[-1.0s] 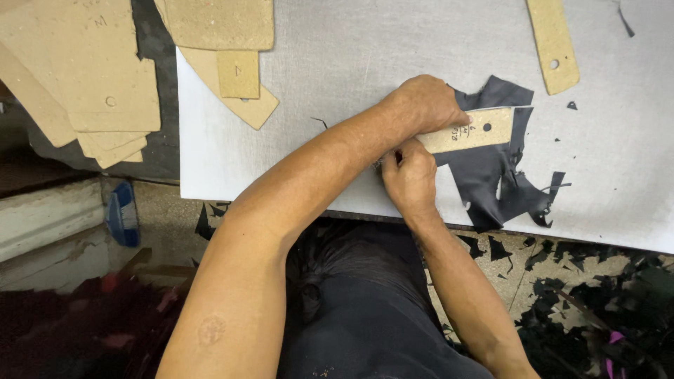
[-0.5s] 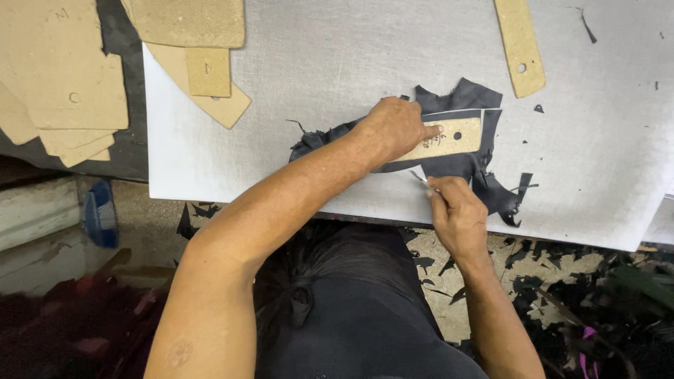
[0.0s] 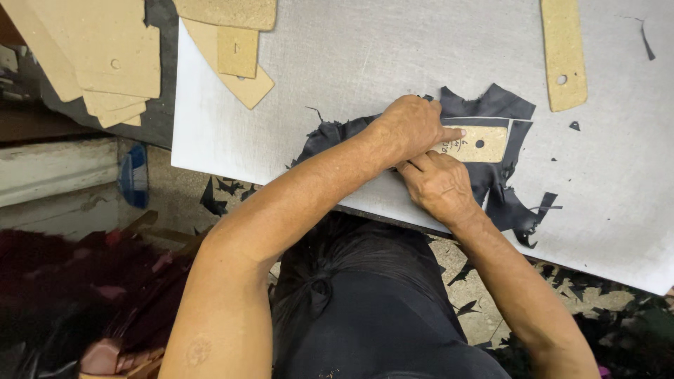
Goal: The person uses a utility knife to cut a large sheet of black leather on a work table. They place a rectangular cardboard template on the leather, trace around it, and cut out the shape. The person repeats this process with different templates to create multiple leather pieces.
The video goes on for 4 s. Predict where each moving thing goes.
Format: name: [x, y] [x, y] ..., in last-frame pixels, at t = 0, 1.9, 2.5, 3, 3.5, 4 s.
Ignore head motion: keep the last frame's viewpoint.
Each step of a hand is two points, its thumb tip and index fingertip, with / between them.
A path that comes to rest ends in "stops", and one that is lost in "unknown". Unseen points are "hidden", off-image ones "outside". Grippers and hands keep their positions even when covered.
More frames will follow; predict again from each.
metal utility knife: hidden hidden [529, 197] [464, 223] [510, 264] outside
short pale cardboard template with hole: [455, 140] [385, 31] [385, 31] [398, 24] [395, 142] outside
ragged black leather remnant: [482, 181] [429, 194] [388, 155] [416, 203] [416, 203] hidden
left hand: [415, 144]/[461, 136] [448, 177]/[436, 165] [384, 191]/[378, 190] [370, 69]/[360, 15] [381, 153]/[390, 133] [658, 141]/outside
right hand: [404, 168]/[398, 162] outside [523, 198]/[538, 198] [461, 233]/[461, 237] [512, 267]/[511, 267] outside

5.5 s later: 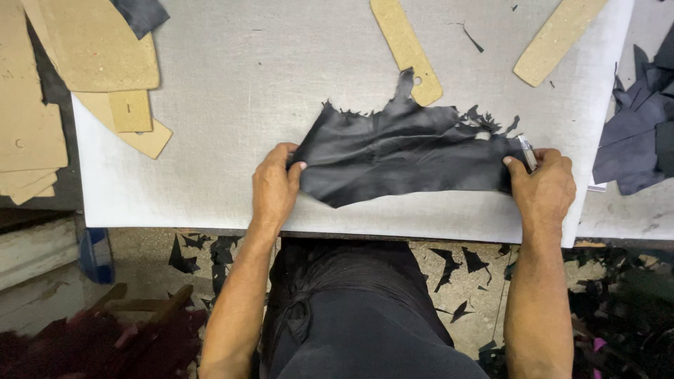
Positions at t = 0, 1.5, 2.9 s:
metal utility knife: [528, 154] [451, 194] [443, 242]
wide black leather sheet: [405, 153] [387, 153] [371, 145]
long yellow cardboard strip template: [131, 111] [131, 111] [410, 177]
left hand: [299, 163]/[290, 148] [339, 194]/[323, 149] [325, 179]/[331, 172]
right hand: [506, 163]/[536, 158] [439, 190]/[444, 187] [441, 230]/[441, 223]

